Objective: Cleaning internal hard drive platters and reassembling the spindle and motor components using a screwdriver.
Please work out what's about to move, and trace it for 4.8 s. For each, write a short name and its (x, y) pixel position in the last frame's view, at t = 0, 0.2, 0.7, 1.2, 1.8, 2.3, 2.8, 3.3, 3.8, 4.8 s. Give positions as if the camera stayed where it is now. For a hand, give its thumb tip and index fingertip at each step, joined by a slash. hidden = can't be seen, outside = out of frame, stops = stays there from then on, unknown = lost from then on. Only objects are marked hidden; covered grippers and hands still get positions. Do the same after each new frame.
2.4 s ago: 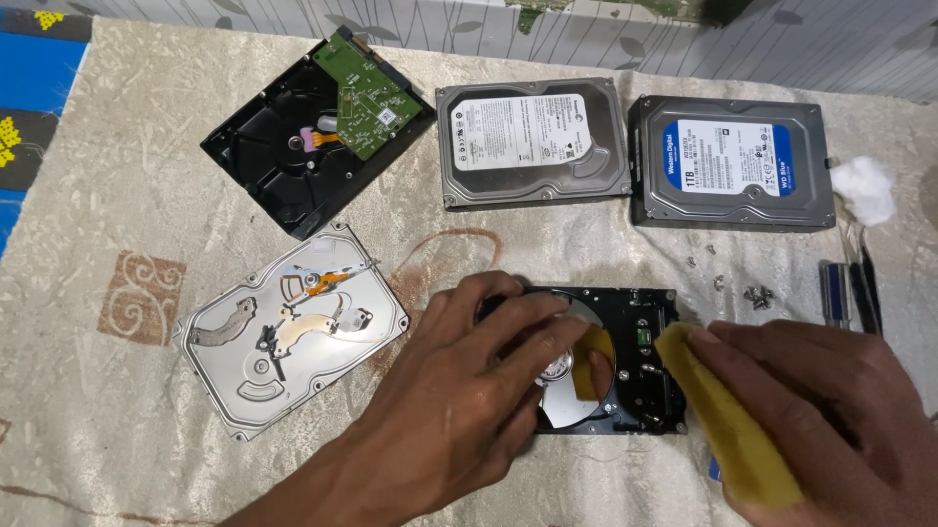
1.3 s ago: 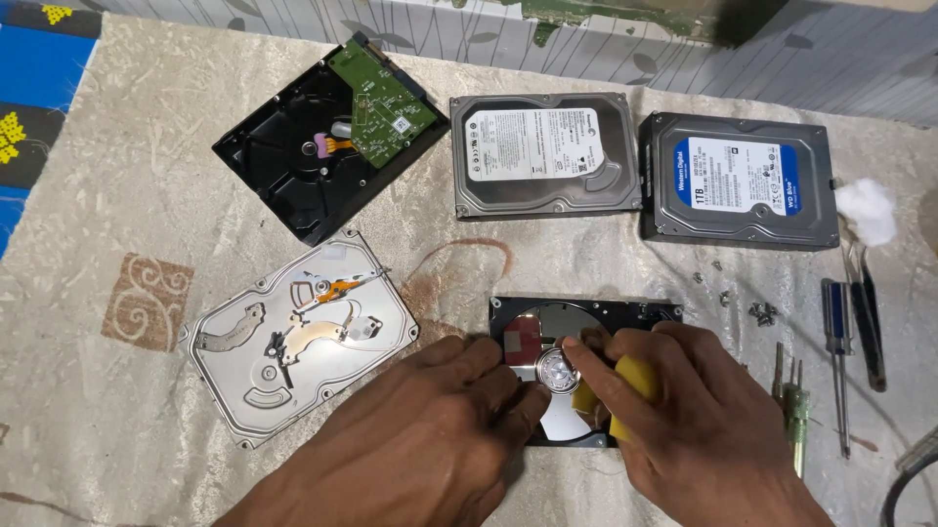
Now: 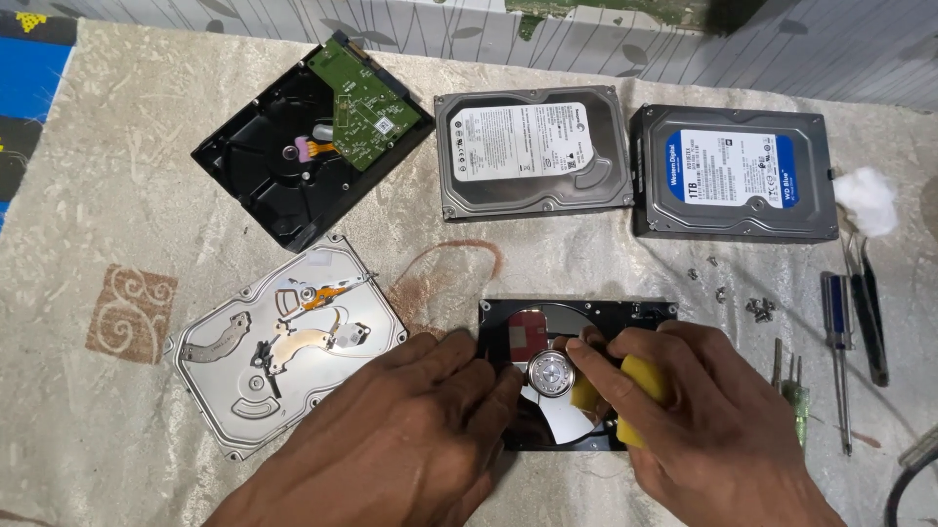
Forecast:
yellow sponge: (642, 395) (644, 396) (641, 407) (640, 418) (633, 413) (632, 410) (645, 413) (634, 421) (648, 414) (690, 417)
left hand: (508, 447)/(514, 377) (506, 447)/(520, 372) (507, 443)/(529, 381) (512, 434)/(532, 334) (510, 437)/(522, 379) (511, 433)/(518, 389) (507, 436)/(541, 372) (509, 426)/(554, 360) (513, 444)/(548, 381) (534, 480)/(549, 379)
right hand: (662, 421)/(580, 350) (670, 413)/(585, 346) (663, 422)/(591, 370) (660, 414)/(596, 372) (656, 411)/(585, 358) (656, 422)/(585, 359) (667, 414)/(596, 364) (653, 412)/(578, 365) (671, 412)/(598, 361) (692, 408)/(626, 347)

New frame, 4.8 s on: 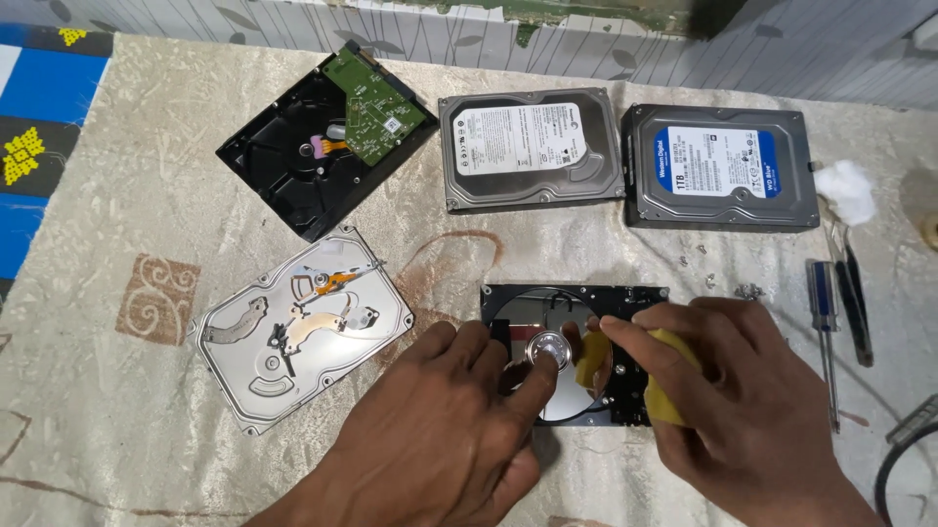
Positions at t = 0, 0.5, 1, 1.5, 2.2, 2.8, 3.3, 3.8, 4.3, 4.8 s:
yellow sponge: (668, 376) outside outside outside stops
long screwdriver with dark blue handle: (824, 326) (824, 326) (824, 326) (824, 326) (828, 324) (930, 302) (931, 292) outside outside outside
left hand: (530, 453)/(544, 358) (523, 412)/(541, 366) (523, 415)/(553, 354) (536, 406)/(568, 350) (556, 380)/(520, 397) (588, 390)/(594, 365) (671, 318)/(668, 272) (697, 278)/(718, 257) (713, 276)/(714, 273) (712, 294)/(714, 277)
right hand: (680, 386)/(615, 326) outside outside (928, 270)/outside (817, 306)/(855, 306) (904, 275)/outside (926, 272)/outside outside outside outside

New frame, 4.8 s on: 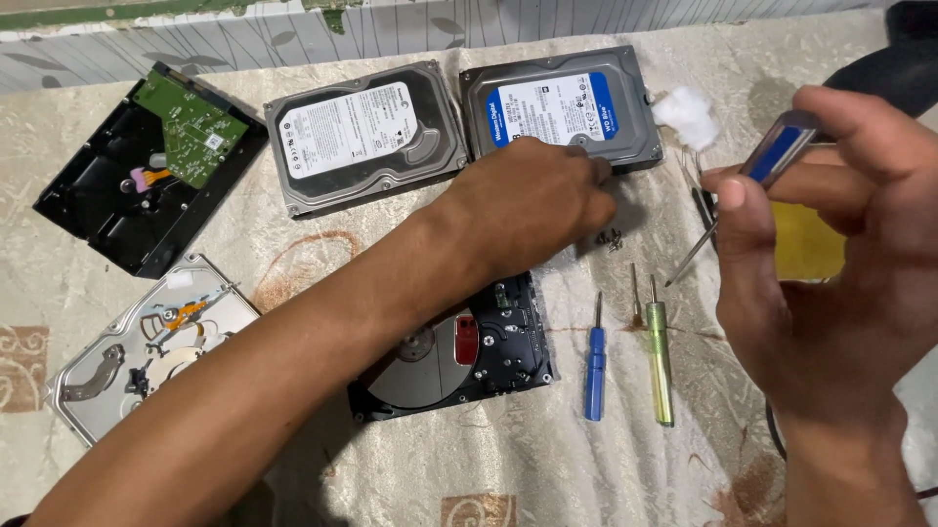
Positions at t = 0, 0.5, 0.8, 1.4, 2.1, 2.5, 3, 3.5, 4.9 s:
long screwdriver with dark blue handle: (744, 187) (742, 239) (662, 288) (572, 344) (560, 340) (544, 347) (566, 356) (471, 360) (481, 279)
tiny silver screw: hidden hidden (393, 365) (411, 358) (407, 366) (398, 365) (397, 365) hidden hidden
left hand: (577, 243)/(578, 225) (436, 314)/(437, 315) (381, 381)/(384, 357) (405, 366)/(409, 341) (409, 374)/(401, 343) (397, 364)/(403, 338) (400, 361)/(396, 344) (394, 341)/(398, 330) (400, 364)/(400, 298)
right hand: (734, 174)/(818, 102) (799, 225)/(728, 295) (720, 283)/(652, 261) (560, 342)/(535, 321) (531, 328)/(580, 308) (538, 397)/(578, 327) (623, 388)/(607, 358) (433, 388)/(493, 356) (437, 328)/(449, 314)

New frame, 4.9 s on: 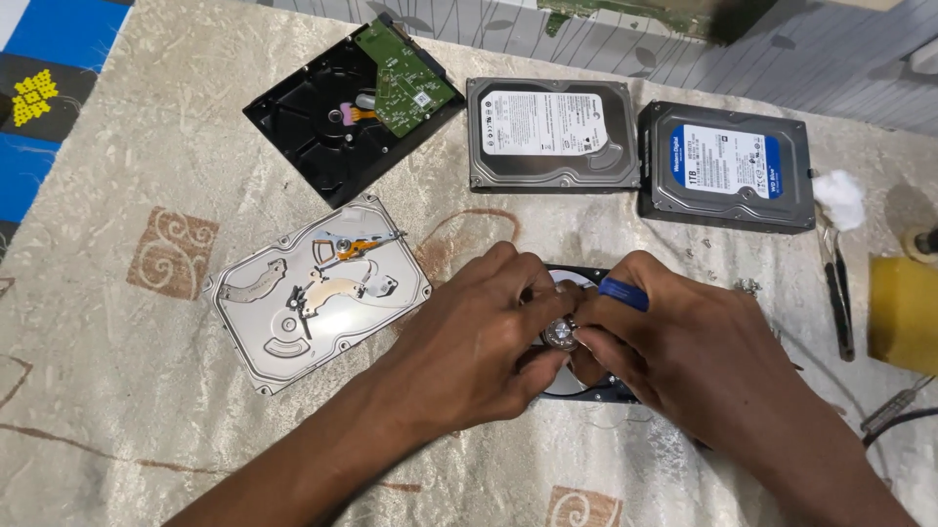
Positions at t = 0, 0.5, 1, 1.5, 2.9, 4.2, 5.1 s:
long screwdriver with dark blue handle: (627, 297) (611, 298) (670, 285) (671, 275) (639, 306) (617, 285) (613, 294)
tiny silver screw: hidden hidden hidden (590, 328) (582, 375) hidden hidden
left hand: (560, 357)/(579, 296) (563, 358)/(563, 308) (568, 367)/(577, 293) (597, 342)/(592, 342) (584, 383)/(568, 348) (559, 353)/(553, 306) (559, 352)/(550, 305)
right hand: (587, 332)/(598, 322) (582, 337)/(595, 323) (619, 335)/(623, 317) (591, 334)/(600, 314) (586, 382)/(581, 367) (587, 322)/(567, 287) (583, 345)/(556, 305)

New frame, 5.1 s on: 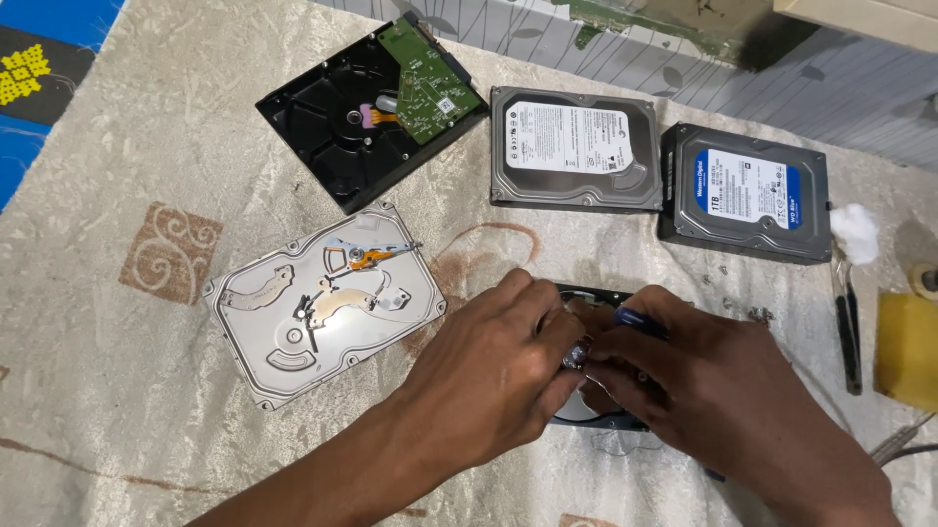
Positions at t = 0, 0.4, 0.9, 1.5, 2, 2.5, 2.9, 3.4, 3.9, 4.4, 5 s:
long screwdriver with dark blue handle: (635, 321) (625, 316) (633, 313) (620, 332) (616, 336) (659, 324) (823, 318) (696, 332) (684, 329) (681, 333) (676, 331)
left hand: (575, 377)/(569, 328) (574, 375)/(568, 331) (575, 377)/(577, 326) (581, 375)/(569, 341) (581, 379)/(571, 338) (577, 379)/(579, 325) (586, 386)/(597, 325) (587, 375)/(595, 340) (557, 387)/(586, 355) (560, 381)/(586, 360) (568, 377)/(583, 362)
right hand: (600, 371)/(575, 329) (592, 364)/(582, 320) (611, 358)/(582, 300) (630, 372)/(589, 338) (628, 371)/(596, 345) (640, 363)/(609, 319) (857, 327)/(860, 288) (724, 340)/(742, 292) (711, 325)/(728, 286) (703, 328)/(715, 297) (702, 329)/(701, 303)

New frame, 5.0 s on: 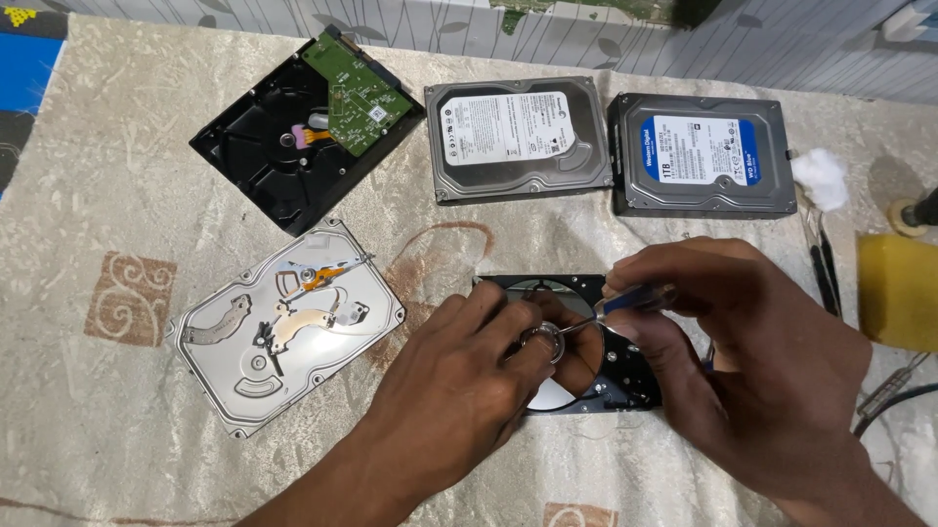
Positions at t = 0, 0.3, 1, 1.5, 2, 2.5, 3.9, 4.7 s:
right hand: (631, 304)/(630, 278) (620, 315)/(634, 280) (618, 315)/(641, 282) (623, 307)/(631, 281) (619, 310)/(626, 283) (623, 303)/(636, 280) (614, 314)/(635, 280) (591, 339)/(615, 307)

